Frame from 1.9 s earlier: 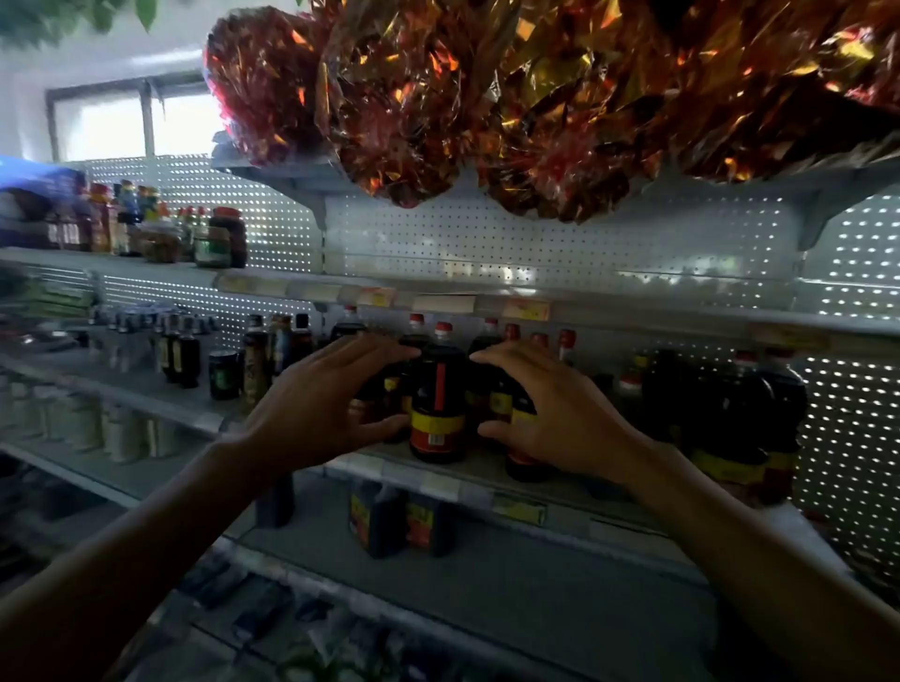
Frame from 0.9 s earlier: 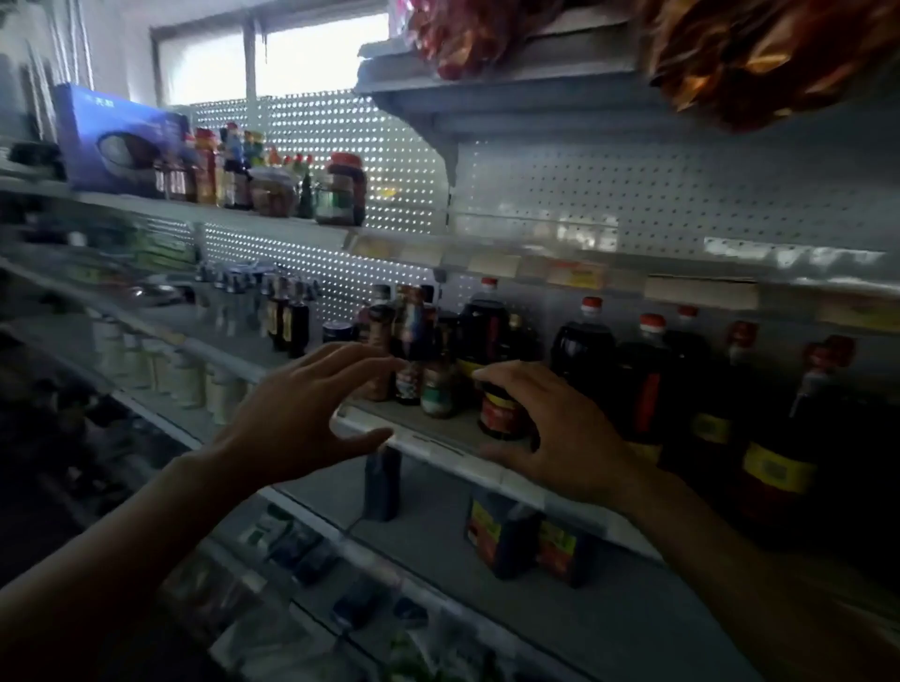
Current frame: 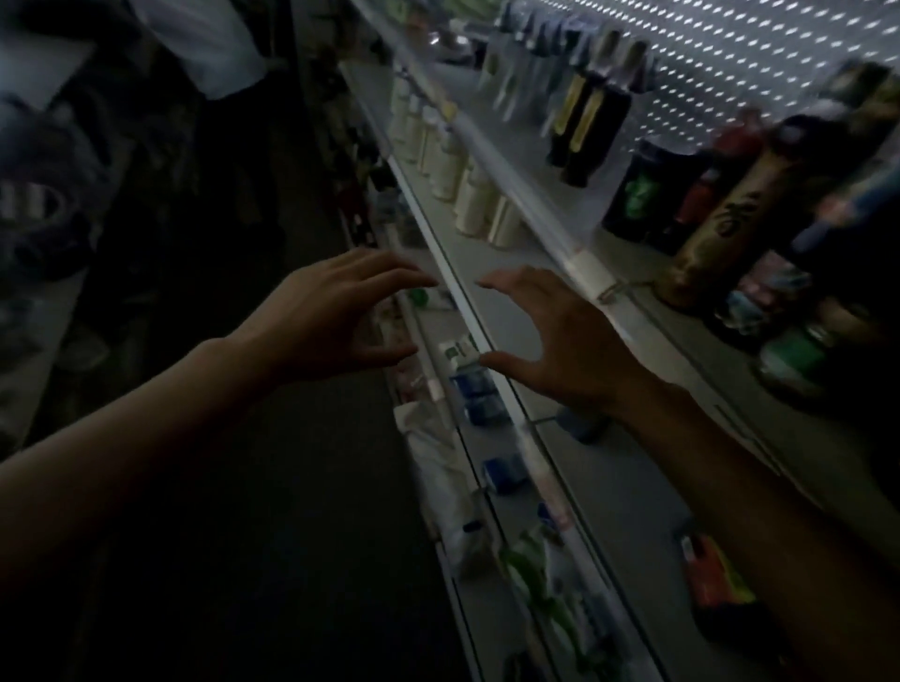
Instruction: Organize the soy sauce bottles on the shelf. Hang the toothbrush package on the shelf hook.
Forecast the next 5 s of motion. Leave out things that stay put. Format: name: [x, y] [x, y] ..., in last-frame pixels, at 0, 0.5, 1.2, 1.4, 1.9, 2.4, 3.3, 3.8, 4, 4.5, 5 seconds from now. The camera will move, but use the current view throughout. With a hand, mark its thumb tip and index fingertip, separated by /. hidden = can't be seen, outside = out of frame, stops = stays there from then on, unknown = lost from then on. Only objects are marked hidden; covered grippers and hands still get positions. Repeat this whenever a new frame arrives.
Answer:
left hand: [415, 347]/[437, 275] [252, 334]/[256, 279] [86, 224]/[80, 183] [86, 203]/[74, 165] [37, 143]/[9, 113] outside outside outside outside outside outside
right hand: [479, 355]/[483, 283] [312, 344]/[292, 289] [158, 238]/[133, 196] [156, 212]/[129, 174] [103, 142]/[52, 105] outside outside outside outside outside outside

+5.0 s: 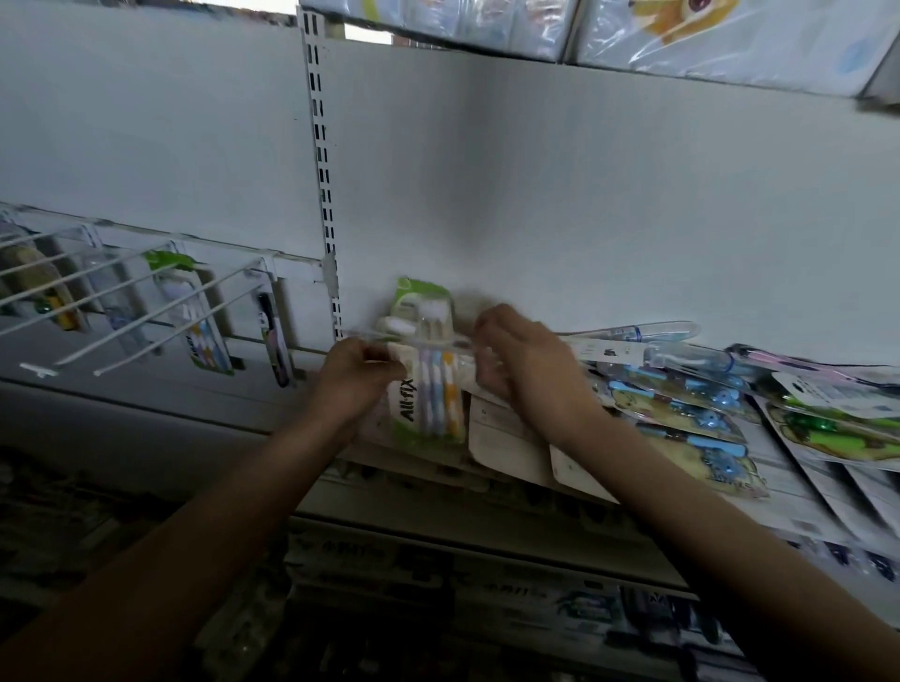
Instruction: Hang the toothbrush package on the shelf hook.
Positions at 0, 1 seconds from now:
green-topped All-fix toothbrush pack: [426, 371] [408, 362]
green-topped All-fix toothbrush pack: [447, 342] [476, 343]
left hand: [401, 372]/[407, 359] [398, 371]/[398, 335]

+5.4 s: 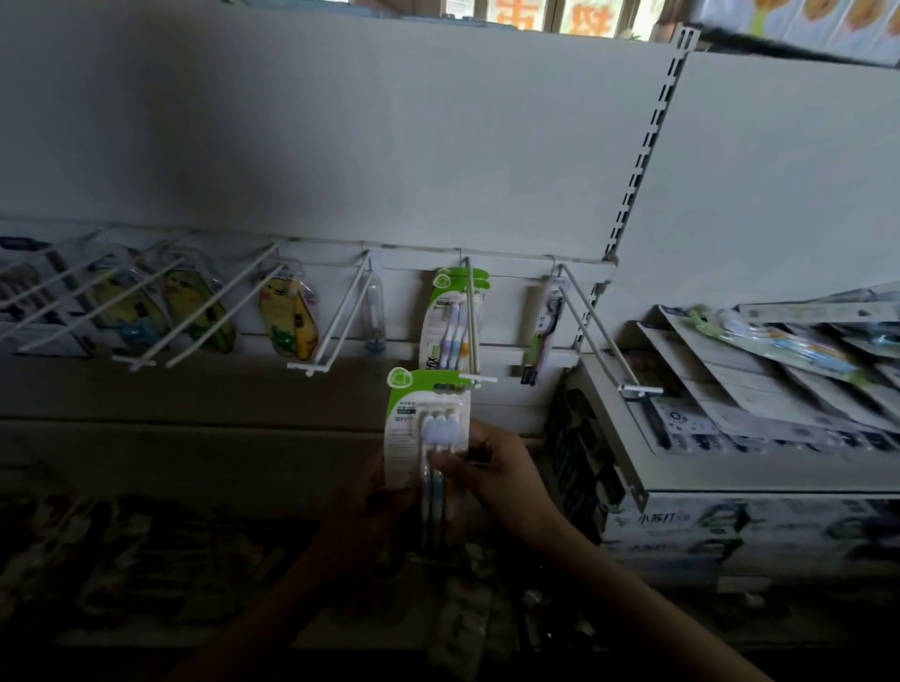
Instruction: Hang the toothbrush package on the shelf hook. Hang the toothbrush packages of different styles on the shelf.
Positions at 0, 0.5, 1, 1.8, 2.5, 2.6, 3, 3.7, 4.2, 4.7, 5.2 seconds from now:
green-topped All-fix toothbrush pack: [426, 457] [436, 439] [456, 416] [454, 346] [454, 337] stops
green-topped All-fix toothbrush pack: [430, 453] [440, 435] [460, 411] [458, 340] hidden hidden hidden hidden hidden hidden hidden
green-topped All-fix toothbrush pack: [776, 346] [776, 346] [776, 346] [776, 346] [776, 346] [776, 346] [776, 346] [776, 346] [769, 359] [746, 350] [722, 347]
yellow bear pack with blue toothbrush: hidden hidden hidden hidden outside outside outside outside outside outside [844, 362]
right hand: [438, 450]/[427, 436] [451, 435]/[443, 429] [470, 415]/[459, 397] [465, 340]/[459, 341] [521, 402]/[522, 375] [543, 421]/[539, 389] [677, 455]/[670, 407] outside outside outside [877, 361]/[860, 341]

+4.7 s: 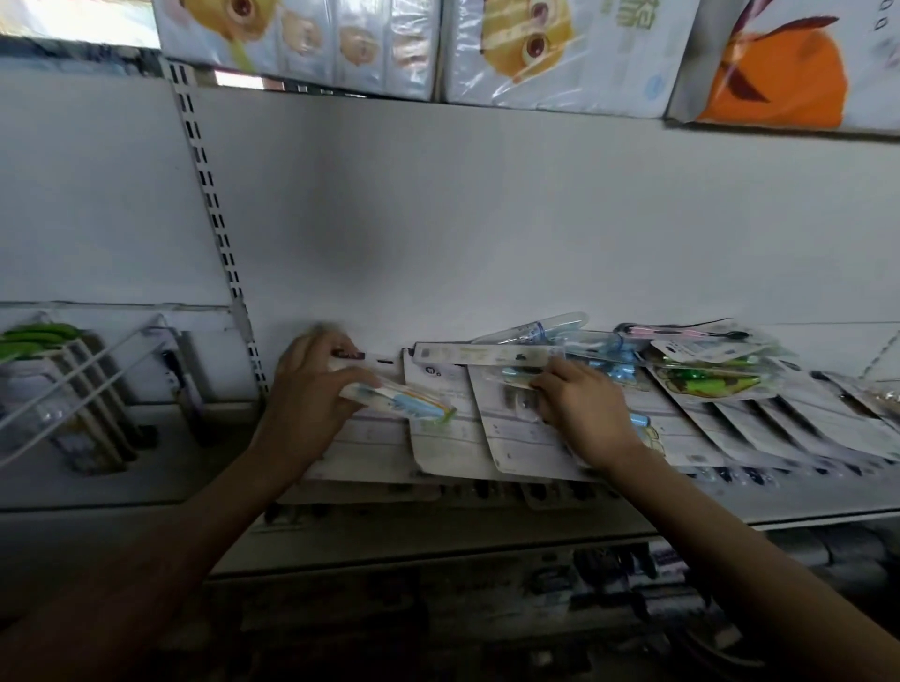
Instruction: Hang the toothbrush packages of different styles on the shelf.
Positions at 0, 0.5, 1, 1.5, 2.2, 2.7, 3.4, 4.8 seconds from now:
green-topped All-fix toothbrush pack: [387, 395] [370, 392] [370, 386] [343, 386] [233, 518] [44, 585] outside [40, 417]
yellow bear pack with blue toothbrush: [570, 401] [509, 399] [502, 404] [496, 385] [317, 428] [169, 528] [42, 543] [130, 538]
left hand: [367, 403]/[375, 380] [340, 385]/[320, 361] [353, 396]/[342, 368] [309, 383]/[317, 369] [169, 525]/[176, 510] outside outside outside/[4, 423]
right hand: [541, 398]/[542, 396] [499, 400]/[503, 377] [486, 417]/[495, 369] [489, 376]/[509, 366] [284, 427]/[292, 413] [110, 535]/[135, 510] outside [62, 552]/[88, 522]

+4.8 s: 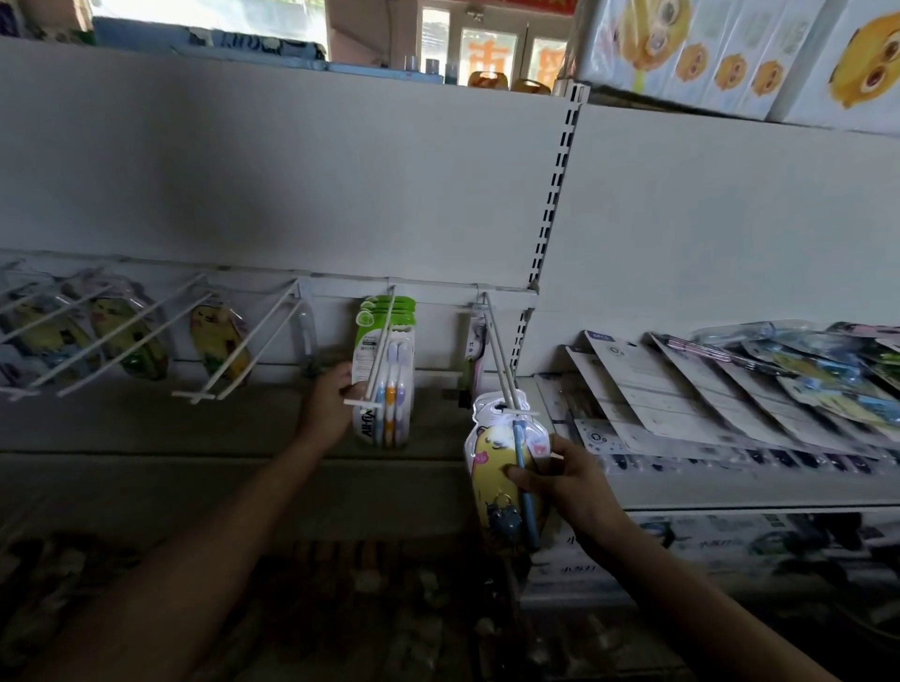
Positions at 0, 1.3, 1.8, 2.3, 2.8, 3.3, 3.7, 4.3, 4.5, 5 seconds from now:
yellow bear pack with blue toothbrush: [509, 474] [264, 525] [2, 532] outside outside outside outside [44, 340] [54, 338] [50, 332]
left hand: [367, 386]/[373, 376] [220, 609]/[239, 571] outside outside outside outside outside [2, 378]/[19, 370] [14, 372]/[30, 364] outside
right hand: [513, 476]/[517, 456] [238, 566]/[253, 517] outside outside outside outside outside [21, 330]/[14, 331] [38, 327]/[33, 331] [21, 341]/[65, 348]

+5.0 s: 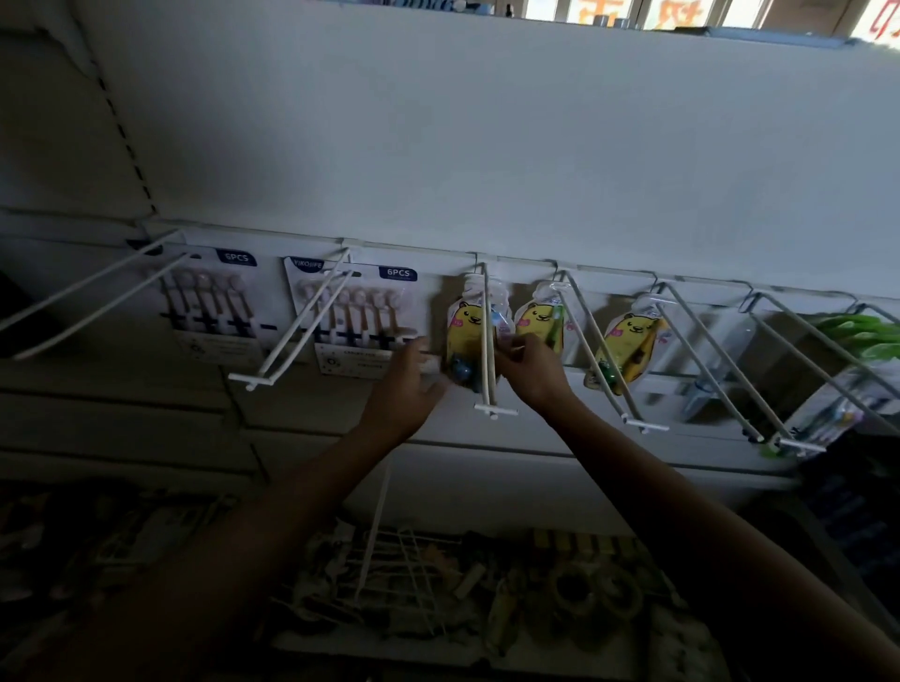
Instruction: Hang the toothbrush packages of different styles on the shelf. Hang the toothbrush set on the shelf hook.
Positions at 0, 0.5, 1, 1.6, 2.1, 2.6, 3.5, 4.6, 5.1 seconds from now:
left hand: [447, 381]/[429, 342] [486, 443]/[502, 399] [686, 539]/[702, 487] outside outside outside outside outside outside
right hand: [487, 349]/[502, 354] [542, 454]/[543, 413] [755, 579]/[748, 508] outside outside outside outside outside outside

